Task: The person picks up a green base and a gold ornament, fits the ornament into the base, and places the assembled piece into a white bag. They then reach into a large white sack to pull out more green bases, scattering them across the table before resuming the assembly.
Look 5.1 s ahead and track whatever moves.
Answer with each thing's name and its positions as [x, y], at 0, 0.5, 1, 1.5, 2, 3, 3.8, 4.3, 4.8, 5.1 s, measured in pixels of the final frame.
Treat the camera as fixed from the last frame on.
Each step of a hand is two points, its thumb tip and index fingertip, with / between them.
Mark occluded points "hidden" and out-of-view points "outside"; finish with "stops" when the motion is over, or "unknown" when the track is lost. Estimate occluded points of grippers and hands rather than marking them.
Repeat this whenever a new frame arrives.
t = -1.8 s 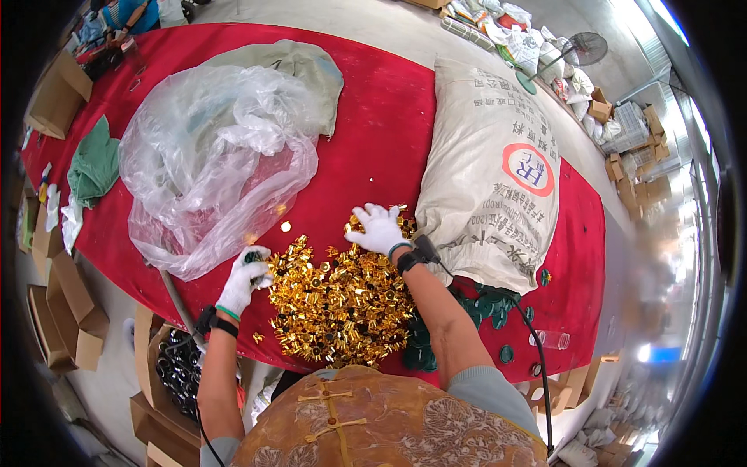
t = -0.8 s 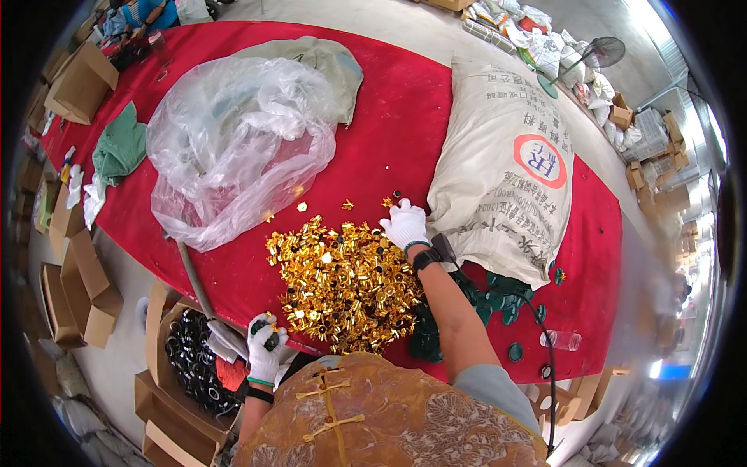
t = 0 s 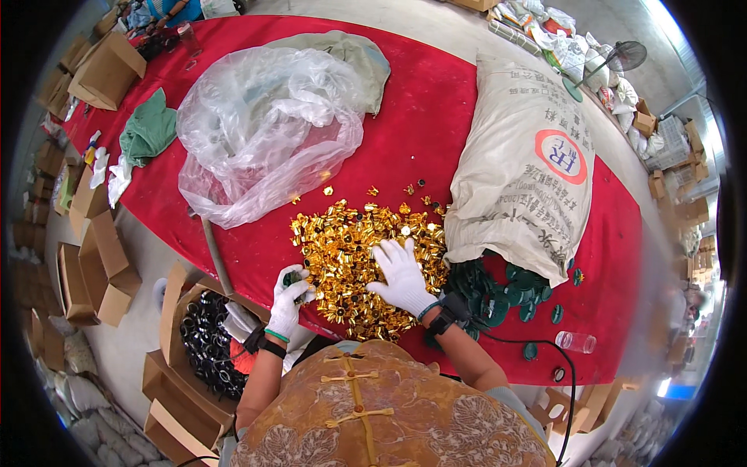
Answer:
dark green plastic bases: [294, 284] [273, 302] [272, 295] [274, 287] [262, 287] [276, 274] [279, 270] [277, 272] [272, 302] [294, 333]
pile of gold ornaments: [365, 266] [367, 266] [366, 265] [367, 265] [365, 263] [368, 256] [369, 246] [371, 255] stops
gold ornament: hidden hidden hidden hidden hidden hidden hidden hidden [282, 296] [303, 326]
left hand: [303, 283]/[300, 267] [282, 296]/[275, 289] [282, 294]/[278, 284] [284, 292]/[275, 272] [270, 288]/[259, 269] [282, 275]/[271, 261] [286, 272]/[271, 257] [289, 274]/[271, 262] [276, 294]/[277, 278] [294, 317]/[302, 315]
right hand: [370, 287]/[377, 248] [332, 294]/[326, 261] [358, 306]/[357, 278] [391, 329]/[406, 301] [366, 347]/[364, 330] [379, 320]/[381, 309] [408, 290]/[417, 285] [368, 306]/[365, 299] [389, 287]/[389, 280] [358, 308]/[362, 299]

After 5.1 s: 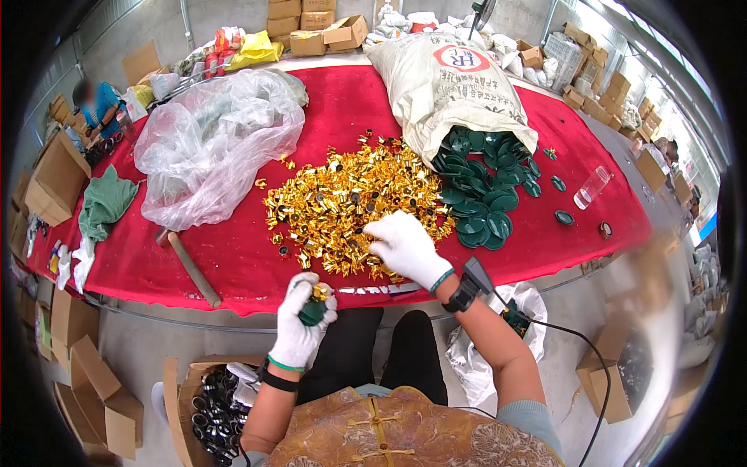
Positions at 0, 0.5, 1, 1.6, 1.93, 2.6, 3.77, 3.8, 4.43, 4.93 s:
dark green plastic bases: [312, 309] [332, 328] [342, 305] [338, 319] [346, 321] [365, 337] [362, 384] [362, 385] [368, 375] [373, 375]
gold ornament: [319, 293] [341, 314] [352, 285] [350, 307] [354, 307] [386, 345] [374, 380] [374, 380] [378, 370] [381, 376]
gold ornament: hidden hidden [363, 284] [370, 305] hidden hidden hidden hidden hidden hidden
left hand: [302, 283]/[312, 280] [326, 305]/[335, 299] [331, 277]/[345, 267] [321, 290]/[346, 283] [323, 288]/[355, 291] [375, 333]/[385, 329] [368, 358]/[379, 362] [366, 359]/[379, 364] [375, 354]/[381, 356] [382, 364]/[384, 364]
right hand: [372, 247]/[370, 232] [368, 252]/[367, 235] [360, 299]/[361, 275] [367, 319]/[371, 298] [426, 249]/[447, 217] [376, 359]/[379, 344] [372, 385]/[377, 371] [372, 388]/[376, 373] [377, 379]/[381, 369] [380, 368]/[382, 379]

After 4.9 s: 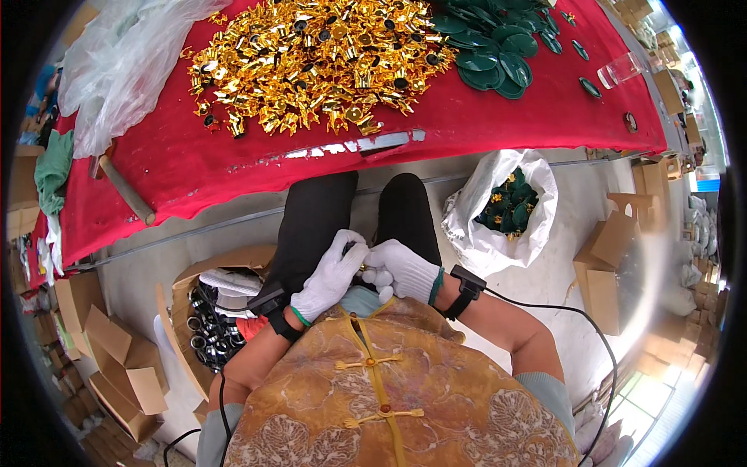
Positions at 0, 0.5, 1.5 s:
left hand: [363, 252]/[366, 250] [350, 244]/[361, 246] [359, 244]/[368, 244]

